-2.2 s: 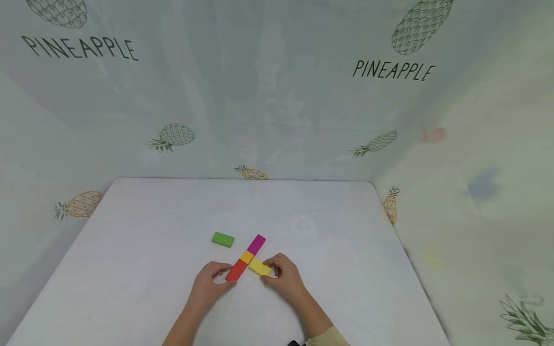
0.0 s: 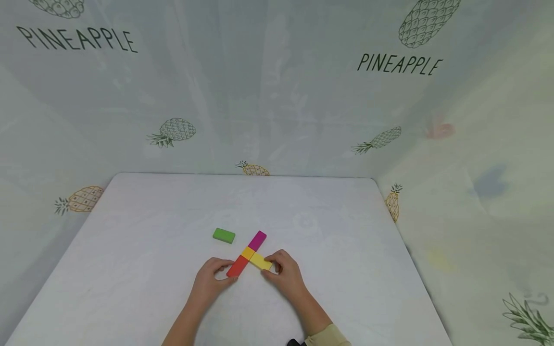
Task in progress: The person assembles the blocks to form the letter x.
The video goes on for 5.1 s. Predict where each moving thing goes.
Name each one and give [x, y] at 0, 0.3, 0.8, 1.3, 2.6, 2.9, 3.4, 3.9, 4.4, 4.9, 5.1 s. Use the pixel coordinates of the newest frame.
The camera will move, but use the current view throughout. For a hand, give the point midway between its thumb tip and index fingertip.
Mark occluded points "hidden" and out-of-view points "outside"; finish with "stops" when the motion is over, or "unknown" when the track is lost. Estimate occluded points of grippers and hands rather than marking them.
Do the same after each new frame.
green rectangular block: [224, 235] [224, 235] [224, 235] [224, 235] [224, 238] [224, 237] [224, 237] [225, 236] [229, 238] [232, 242] [233, 243]
left hand: [235, 274] [235, 274] [235, 275] [234, 271] [228, 244] [224, 242] [222, 242] [223, 241] [227, 243] [229, 246] [230, 247]

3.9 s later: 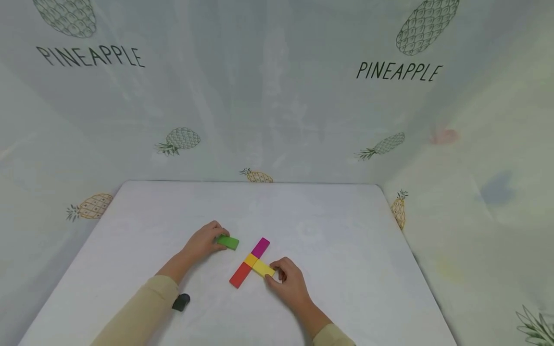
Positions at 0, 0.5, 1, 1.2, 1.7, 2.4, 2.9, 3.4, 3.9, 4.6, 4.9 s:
green rectangular block: [228, 242] [232, 245] [235, 248] [235, 249] stops
left hand: [226, 247] [230, 249] [232, 252] [233, 253] [235, 254] [236, 255] [237, 256] [237, 256] [238, 256] [237, 253] [235, 251]

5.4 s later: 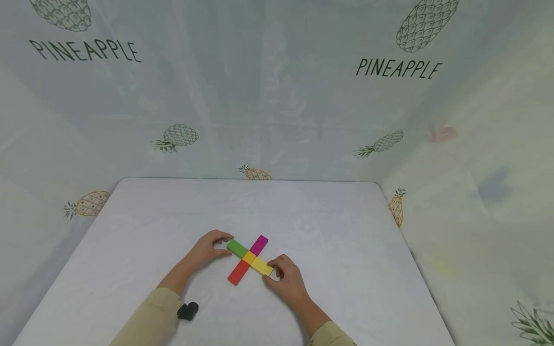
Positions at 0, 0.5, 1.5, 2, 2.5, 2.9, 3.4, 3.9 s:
left hand: [232, 248] [232, 248] [232, 248] [232, 247] [231, 245] [231, 243] [236, 242] [237, 238]
right hand: [265, 275] [264, 276] [264, 275] [264, 275] [265, 273] [266, 264] [269, 254] [283, 242]

